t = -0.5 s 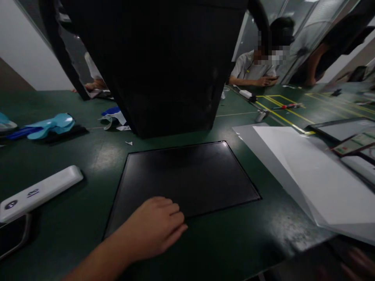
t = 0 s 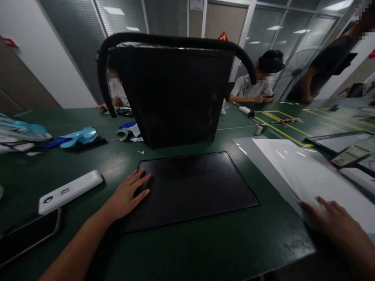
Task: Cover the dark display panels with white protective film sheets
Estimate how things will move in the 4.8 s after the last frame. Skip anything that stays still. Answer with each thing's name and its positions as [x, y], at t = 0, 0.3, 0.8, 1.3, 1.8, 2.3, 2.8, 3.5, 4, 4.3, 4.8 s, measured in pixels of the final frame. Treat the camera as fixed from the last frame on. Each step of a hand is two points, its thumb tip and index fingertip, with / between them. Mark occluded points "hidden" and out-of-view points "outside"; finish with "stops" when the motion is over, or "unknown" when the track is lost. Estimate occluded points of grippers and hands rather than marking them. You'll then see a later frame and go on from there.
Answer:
translucent film sheet: [244, 182] [220, 185] [186, 188] [189, 188] [187, 191] [187, 191] [187, 191] [187, 191] hidden hidden hidden
translucent film sheet: hidden hidden [296, 178] [296, 178] [296, 178] [290, 175] [288, 174] [196, 183] [193, 189] [187, 190] [187, 190]
left hand: [148, 190]/[150, 175] [146, 187]/[148, 176] [138, 180]/[136, 170] [142, 188]/[145, 177] [142, 186]/[143, 172] [142, 191]/[145, 173] [142, 190]/[145, 173] [136, 180]/[137, 168] [142, 186]/[143, 172] [141, 185]/[141, 173] [141, 186]/[140, 174]

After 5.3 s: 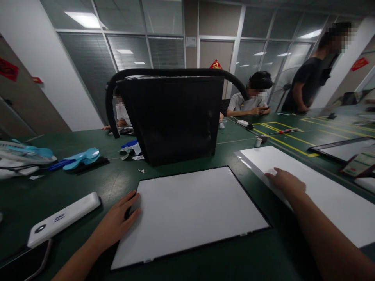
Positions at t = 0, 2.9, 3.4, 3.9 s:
opaque white sheet: [308, 186] [181, 220] [174, 224] [172, 222]
left hand: [140, 208]/[139, 195] [123, 194]/[130, 190] [138, 206]/[140, 197] [140, 205]/[142, 192]
right hand: [268, 176]/[275, 172] [269, 255]/[249, 242] [251, 233]/[241, 223] [249, 233]/[239, 221]

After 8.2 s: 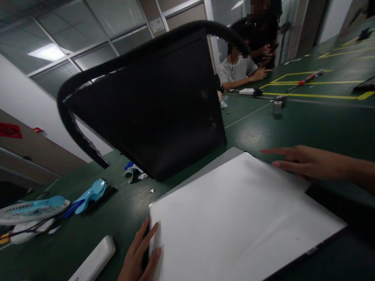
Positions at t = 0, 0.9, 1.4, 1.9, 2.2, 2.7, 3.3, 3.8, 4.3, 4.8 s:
dark display panel: [231, 222] [231, 222] [231, 222] [231, 222] [231, 222] [231, 222] [231, 222] [231, 222] [231, 222] [225, 217]
glossy translucent film sheet: [226, 212] [229, 213] [227, 214] [227, 215] [228, 214] [229, 217] [231, 222] [230, 221] [231, 222] [227, 219]
left hand: [155, 247]/[157, 225] [155, 249]/[156, 226] [154, 248]/[156, 225] [151, 250]/[153, 224] [154, 253]/[155, 226] [155, 250]/[155, 226] [154, 251]/[157, 226] [151, 247]/[152, 227] [149, 246]/[151, 237] [151, 245]/[151, 238]
right hand: [273, 163]/[264, 154] [261, 176]/[252, 157] [261, 176]/[252, 157] [262, 179]/[251, 160] [261, 180]/[251, 160] [266, 185]/[254, 163] [263, 180]/[258, 166] [263, 179]/[255, 163] [259, 170]/[256, 164] [260, 157]/[256, 157]

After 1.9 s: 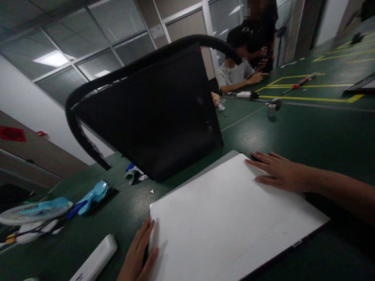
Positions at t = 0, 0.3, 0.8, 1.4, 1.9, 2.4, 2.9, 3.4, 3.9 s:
glossy translucent film sheet: [223, 213] [223, 213] [224, 215] [226, 220] [225, 218] [226, 219] [221, 217] [228, 218] [231, 218]
left hand: [151, 246]/[153, 223] [154, 249]/[155, 224] [154, 247]/[155, 224] [154, 248]/[156, 225] [151, 244]/[151, 226] [149, 243]/[151, 235] stops
right hand: [255, 179]/[246, 161] [254, 180]/[246, 161] [259, 185]/[249, 164] [256, 180]/[252, 166] [255, 178]/[250, 163] [251, 170]/[250, 164] [252, 158]/[250, 158] [257, 157]/[254, 153] [257, 158]/[252, 153]

